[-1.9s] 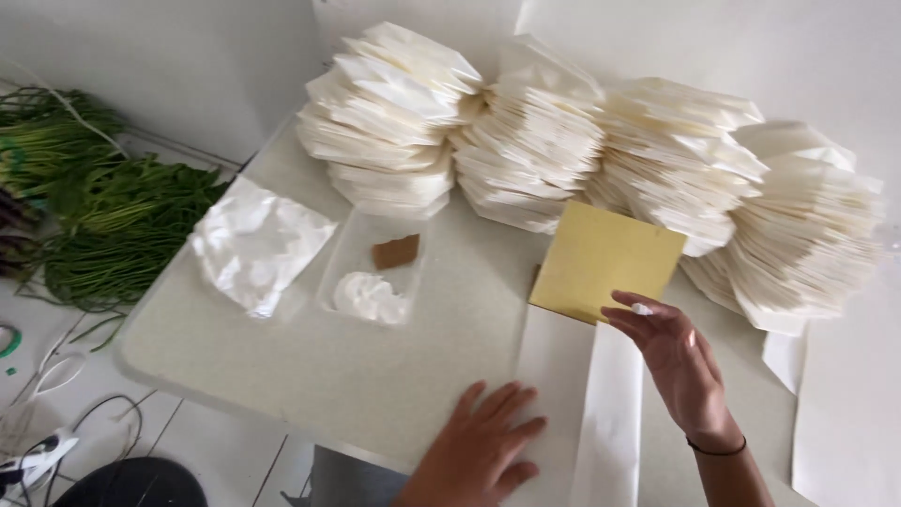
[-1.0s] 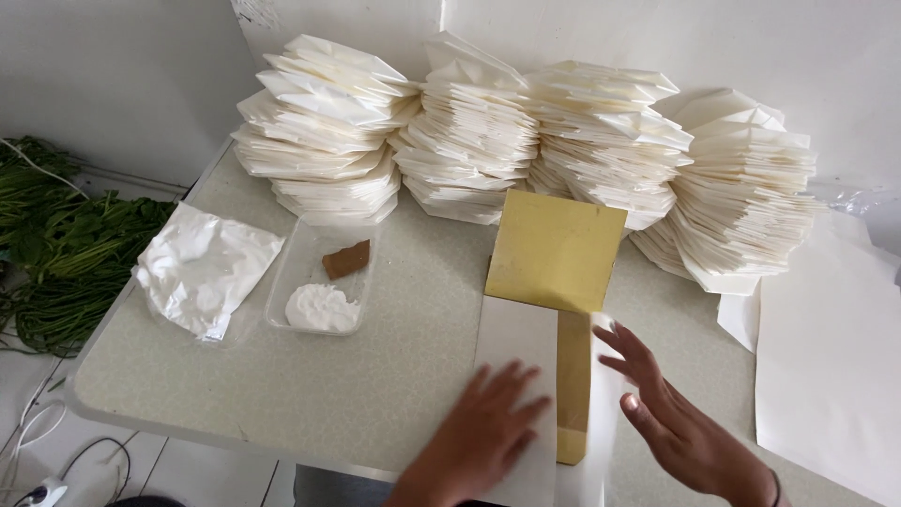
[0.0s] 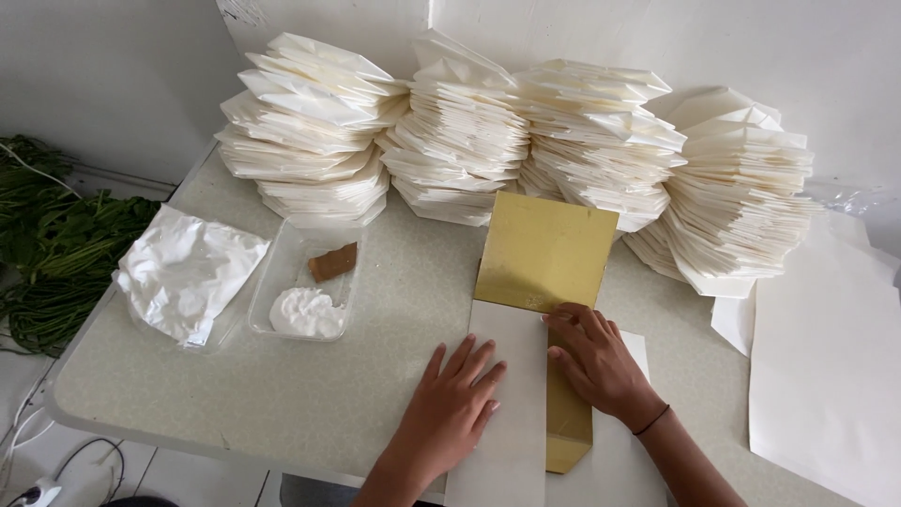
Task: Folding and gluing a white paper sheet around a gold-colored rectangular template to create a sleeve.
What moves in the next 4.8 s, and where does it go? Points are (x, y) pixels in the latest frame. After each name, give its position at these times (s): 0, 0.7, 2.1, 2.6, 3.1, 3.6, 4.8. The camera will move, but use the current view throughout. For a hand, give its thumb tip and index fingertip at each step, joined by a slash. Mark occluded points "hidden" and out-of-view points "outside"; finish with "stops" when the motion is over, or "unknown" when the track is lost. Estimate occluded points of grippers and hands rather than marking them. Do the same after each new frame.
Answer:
right hand: (553, 349)/(545, 322) (560, 361)/(538, 348) (564, 383)/(541, 356) (563, 362)/(544, 328) (569, 415)/(544, 372) (569, 419)/(543, 374) (572, 374)/(551, 339)

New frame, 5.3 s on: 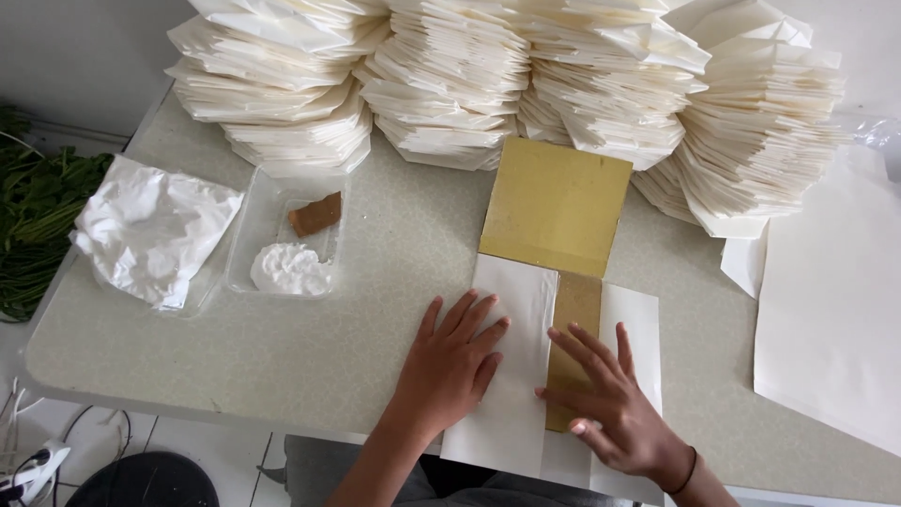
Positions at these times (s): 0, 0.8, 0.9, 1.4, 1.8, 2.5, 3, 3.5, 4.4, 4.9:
white paper sheet: (529, 368) (528, 340) (529, 337) (527, 327) (520, 373) (530, 366) stops
right hand: (569, 420)/(534, 391) (279, 307)/(288, 258) (275, 304)/(286, 261) (351, 242)/(308, 270) (576, 326)/(511, 322) (568, 417)/(537, 385) (569, 452)/(532, 421) (557, 469)/(526, 425) (578, 408)/(531, 398) (555, 493)/(529, 432)

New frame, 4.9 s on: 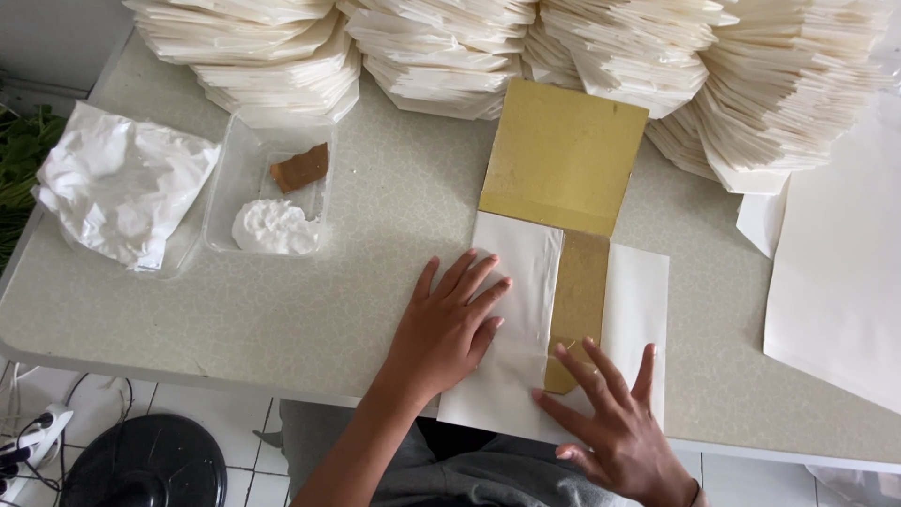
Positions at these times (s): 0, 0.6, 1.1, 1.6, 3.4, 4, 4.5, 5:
white paper sheet: (531, 324) (531, 325) (530, 327) (529, 330) (521, 281) (527, 323) stops
right hand: (558, 454)/(533, 393) (552, 471)/(524, 412) (547, 464)/(525, 400) (585, 473)/(542, 418) (327, 187)/(292, 227) (567, 463)/(533, 417) (565, 476)/(536, 427) (546, 491)/(519, 435)

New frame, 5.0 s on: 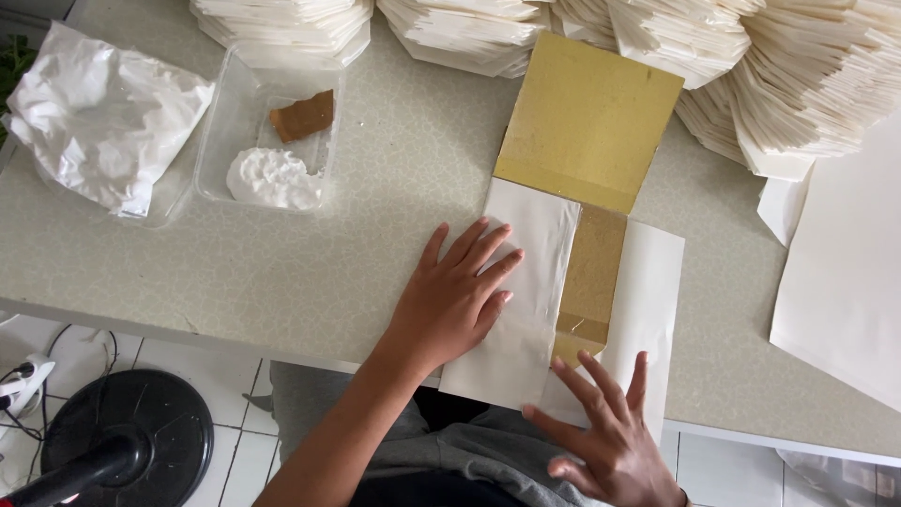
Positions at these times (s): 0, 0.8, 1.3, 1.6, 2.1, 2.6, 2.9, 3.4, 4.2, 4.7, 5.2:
white paper sheet: (541, 299) (541, 301) (549, 305) (551, 307) (543, 308) (551, 310) (551, 310) (547, 308) (548, 305) (548, 308) (554, 311)
left hand: (505, 292)/(517, 255) (505, 291)/(519, 255) (514, 296)/(522, 258) (513, 296)/(520, 258) (512, 296)/(522, 256) (515, 299)/(524, 256) (516, 301)/(525, 257) (517, 300)/(526, 255) (509, 293)/(524, 257) (512, 294)/(527, 256) (530, 422)/(559, 334)
right hand: (551, 469)/(524, 412) (577, 485)/(533, 434) (687, 404)/(716, 357) (726, 371)/(712, 325) (768, 341)/(713, 300) (623, 281)/(634, 221) (572, 290)/(598, 227) (543, 281)/(578, 205) (511, 410)/(561, 311) (530, 456)/(586, 377) (556, 422)/(611, 351)

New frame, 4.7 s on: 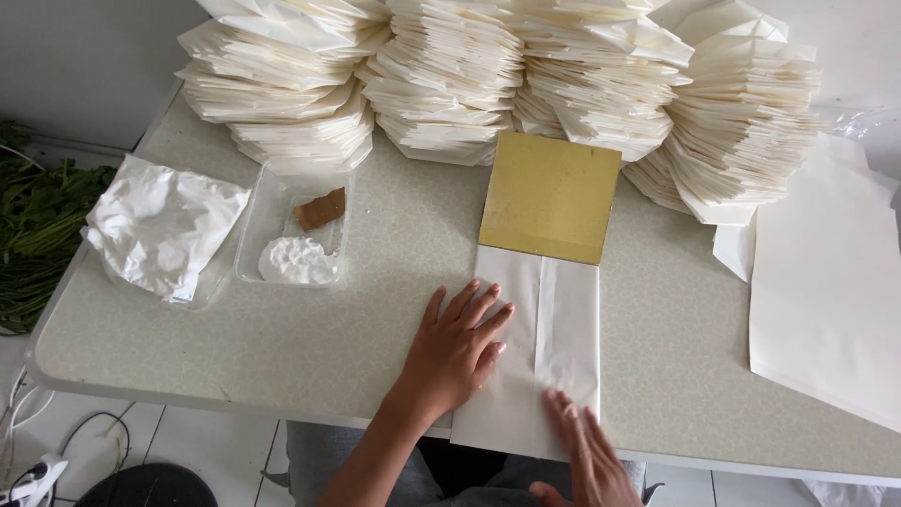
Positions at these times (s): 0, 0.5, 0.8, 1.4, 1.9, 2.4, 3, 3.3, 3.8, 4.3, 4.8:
gold rectangular template: (546, 215) (546, 215) (546, 215) (546, 215) (546, 215) (546, 215) (547, 222) (540, 233) (536, 238) (528, 231) (528, 231)
left hand: (500, 343)/(510, 309) (526, 459)/(543, 375) (516, 456)/(545, 409) (536, 438)/(543, 424) (527, 437)/(541, 421) (519, 409)/(531, 401) (512, 406)/(524, 400) (507, 414)/(513, 432) (530, 405)/(525, 393) (527, 381)/(526, 363) (504, 385)/(523, 351)
right hand: (532, 497)/(571, 411) (555, 464)/(591, 386) (556, 457)/(585, 414) (555, 437)/(582, 440) (559, 436)/(595, 437) (568, 423)/(569, 373) (588, 434)/(566, 383) (584, 442)/(575, 364) (550, 455)/(586, 433) (532, 448)/(570, 401) (521, 414)/(550, 350)

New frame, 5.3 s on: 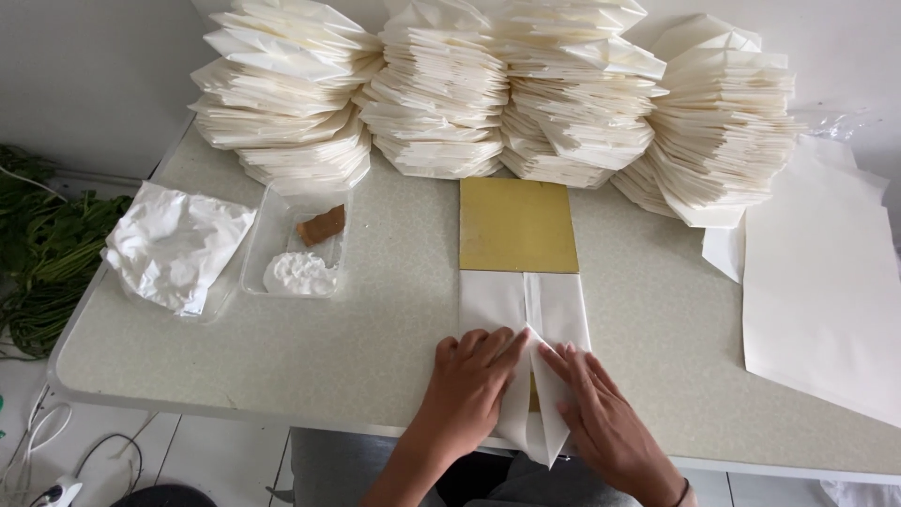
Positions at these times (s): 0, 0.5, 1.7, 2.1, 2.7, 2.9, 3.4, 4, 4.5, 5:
left hand: (508, 375)/(525, 334) (524, 343)/(532, 327) (518, 383)/(526, 336) stops
right hand: (563, 406)/(571, 347) (560, 401)/(565, 342) (547, 384)/(539, 331) (572, 438)/(585, 378) (542, 484)/(561, 446) (540, 475)/(557, 453) (550, 474)/(554, 460) (535, 471)/(543, 461) (547, 471)/(553, 467) (541, 467)/(558, 458)

